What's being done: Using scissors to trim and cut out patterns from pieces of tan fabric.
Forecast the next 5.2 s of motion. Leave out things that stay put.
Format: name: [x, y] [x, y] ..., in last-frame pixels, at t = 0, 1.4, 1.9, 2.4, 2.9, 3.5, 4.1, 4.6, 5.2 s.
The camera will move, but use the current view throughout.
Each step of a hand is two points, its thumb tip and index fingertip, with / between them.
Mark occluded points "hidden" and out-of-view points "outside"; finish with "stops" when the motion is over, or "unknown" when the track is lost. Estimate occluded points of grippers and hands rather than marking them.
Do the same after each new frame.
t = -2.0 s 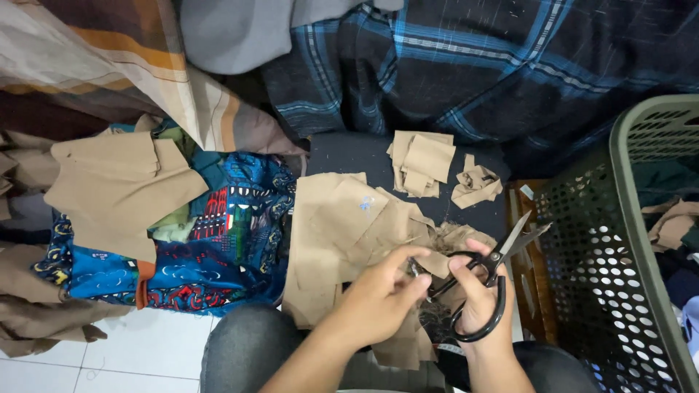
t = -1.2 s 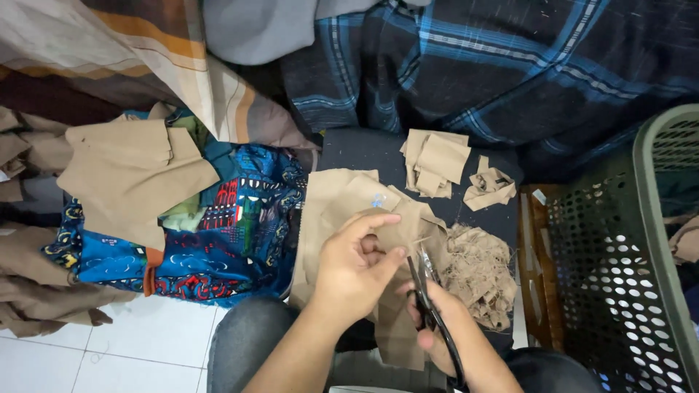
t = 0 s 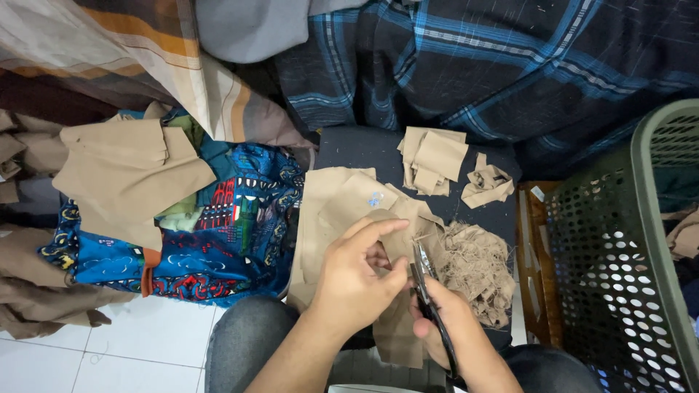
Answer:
black-handled scissors: [426, 297] [425, 296] [425, 296] [427, 297] [441, 279] [474, 265] [455, 299] [517, 277] [432, 311]
tan fabric strip: [399, 267] [398, 267] [398, 266] [398, 266] [399, 264] [443, 305] [406, 304] [416, 291] [391, 307]
left hand: [401, 260]/[409, 226] [400, 260]/[406, 222] [399, 260]/[403, 216] [400, 263]/[402, 206] [403, 270]/[400, 202] [423, 375]/[456, 354] [412, 276]/[403, 249] [401, 305]/[384, 325] [387, 263]/[395, 233]
right hand: [404, 309]/[402, 293] [422, 327]/[399, 290] [406, 325]/[402, 291] [403, 309]/[399, 287] [418, 294]/[415, 263] [445, 264]/[448, 239] [425, 317]/[418, 262] [490, 262]/[502, 245] [397, 327]/[406, 291]

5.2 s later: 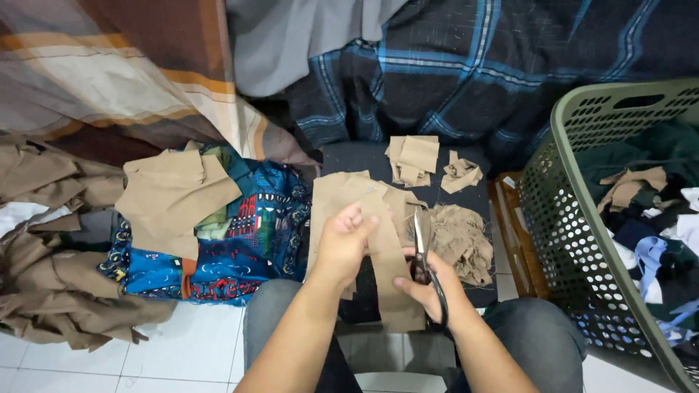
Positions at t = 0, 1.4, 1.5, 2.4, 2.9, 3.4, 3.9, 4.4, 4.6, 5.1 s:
black-handled scissors: [423, 265] [432, 269] [449, 260] [441, 264] [460, 255] [427, 269] [443, 263] [438, 264] [434, 263] [431, 267]
tan fabric strip: [388, 260] [388, 261] [405, 252] [396, 276] [409, 275] [394, 266] [394, 272] [408, 303] [400, 284] [390, 263]
left hand: [378, 217]/[383, 198] [350, 248]/[390, 250] [395, 279]/[406, 269] [385, 267]/[399, 256] [393, 287]/[390, 291] [381, 268]/[383, 245] [388, 284]/[394, 265] [396, 345]/[406, 344] [395, 297]/[392, 299] [385, 276]/[373, 264]
right hand: [396, 281]/[401, 254] [404, 281]/[411, 261] [422, 262]/[433, 244] [413, 270]/[421, 249] [437, 253]/[445, 234] [403, 284]/[406, 254] [416, 268]/[424, 244] [414, 272]/[423, 247] [410, 279]/[411, 249] [403, 281]/[409, 254]

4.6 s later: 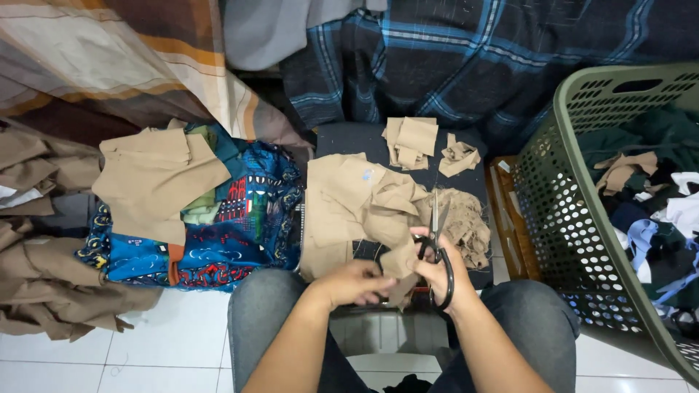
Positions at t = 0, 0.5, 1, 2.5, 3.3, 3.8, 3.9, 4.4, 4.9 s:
tan fabric strip: [400, 267] [390, 246] [394, 255] [381, 242] [389, 235] [388, 246] [387, 242] [391, 236] [398, 247]
left hand: [395, 280]/[390, 282] [385, 259]/[373, 248] [388, 274]/[391, 243] [383, 250]/[384, 238] [390, 255]/[391, 236] [389, 256]/[378, 213] [388, 258]/[388, 228] [395, 263]/[388, 223] [394, 253]/[393, 252]
right hand: [409, 262]/[410, 232] [402, 264]/[408, 237] [418, 245]/[428, 226] [400, 249]/[417, 226] [415, 243]/[423, 223] [408, 250]/[415, 229] [408, 252]/[414, 229] [405, 251]/[415, 226] [410, 253]/[418, 226]

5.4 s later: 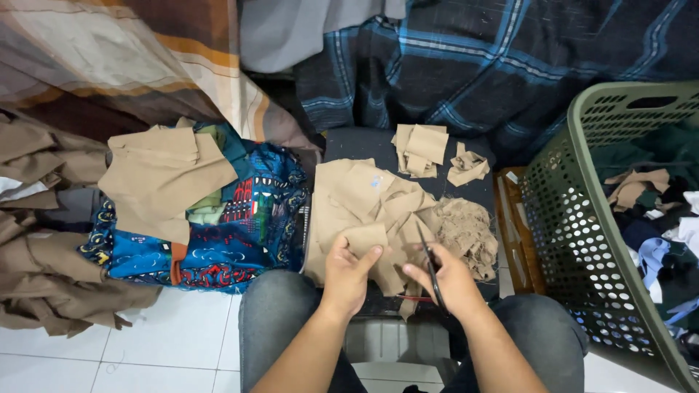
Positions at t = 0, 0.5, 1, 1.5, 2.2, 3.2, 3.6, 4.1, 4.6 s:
black-handled scissors: [430, 267] [416, 276] [413, 284] [413, 278] [413, 277] [411, 277] [430, 274] [450, 258] [430, 274]
tan fabric strip: [371, 249] [364, 237] [375, 244] [381, 243] [382, 243] [380, 244] [377, 245] [406, 268] [394, 264]
left hand: [381, 247]/[372, 233] [372, 241]/[343, 222] [387, 250]/[376, 227] [394, 255]/[383, 231] [395, 256]/[383, 231] [394, 256]/[381, 231] [389, 252]/[375, 226] [408, 283]/[421, 276] [388, 254]/[389, 236]
right hand: [405, 268]/[410, 253] [401, 287]/[400, 279] [408, 298]/[397, 286] [405, 294]/[398, 279] [399, 296]/[399, 278] [390, 293]/[402, 283] [408, 261]/[416, 248] [437, 239]/[422, 240] [402, 291]/[404, 254]

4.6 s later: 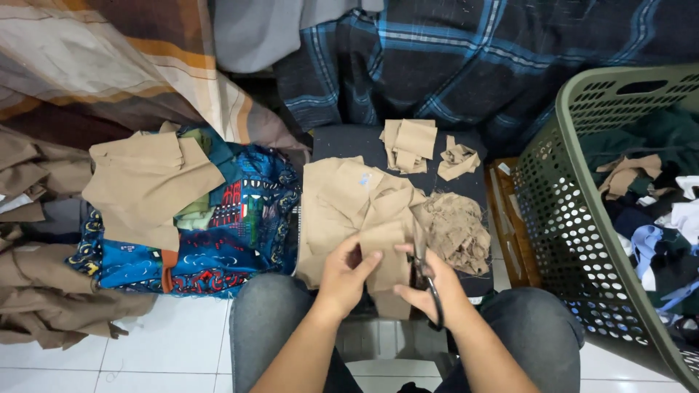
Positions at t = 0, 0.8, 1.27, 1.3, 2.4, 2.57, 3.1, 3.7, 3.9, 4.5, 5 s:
black-handled scissors: [423, 271] [426, 261] [423, 261] [422, 260] [435, 268] [428, 265] [433, 264] [424, 272] [433, 269] [424, 266] [442, 259]
tan fabric strip: [386, 262] [389, 251] [381, 242] [380, 242] [393, 280] [387, 289] [407, 277] [392, 252] [400, 247] [385, 242] [384, 262]
left hand: [379, 252]/[380, 234] [384, 262]/[376, 269] [384, 266]/[379, 239] [382, 265]/[376, 239] [383, 259]/[379, 275] [377, 254]/[363, 279] [387, 268]/[384, 276] [374, 259]/[359, 243] [389, 271]/[377, 238] [391, 266]/[389, 243] [388, 274]/[382, 252]
right hand: [396, 289]/[397, 251] [394, 277]/[404, 247] [393, 279]/[403, 249] [393, 280]/[401, 250] [410, 274]/[410, 251] [398, 277]/[405, 249] [415, 262]/[409, 247] [389, 290]/[397, 249] [401, 270]/[414, 248] [398, 264]/[402, 246] [405, 261]/[424, 233]

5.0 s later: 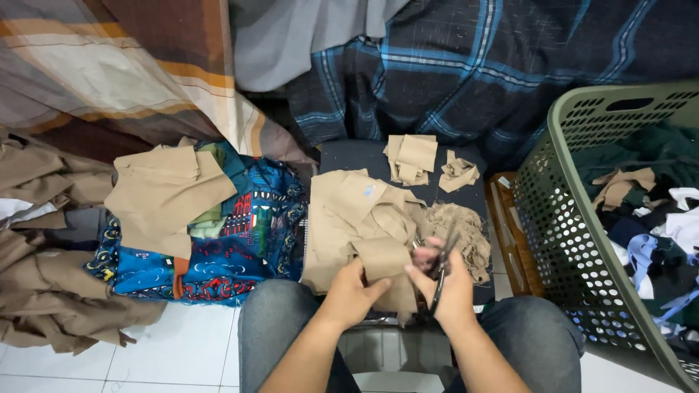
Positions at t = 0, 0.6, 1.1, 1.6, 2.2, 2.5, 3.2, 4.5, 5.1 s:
black-handled scissors: [442, 265] [425, 278] [483, 249] [474, 253] [443, 225] [441, 217] [427, 227] [441, 187] [450, 150]
tan fabric strip: [387, 267] [391, 291] [422, 264] [418, 254] [406, 224] [393, 231] [379, 198] [401, 212] [417, 153]
left hand: [391, 279]/[385, 259] [404, 299]/[403, 277] [390, 295]/[380, 303] [403, 280]/[412, 275] [420, 225]/[396, 200] [404, 232]/[402, 221] [365, 187]/[369, 186] [399, 208]/[389, 186] [342, 218]/[332, 199]
right hand: [407, 267]/[426, 241] [401, 292]/[398, 268] [447, 245]/[466, 230] [440, 248]/[460, 231] [410, 229]/[420, 202] [408, 220]/[420, 191] [404, 234]/[408, 213] [412, 197]/[423, 180] [434, 151]/[447, 144]

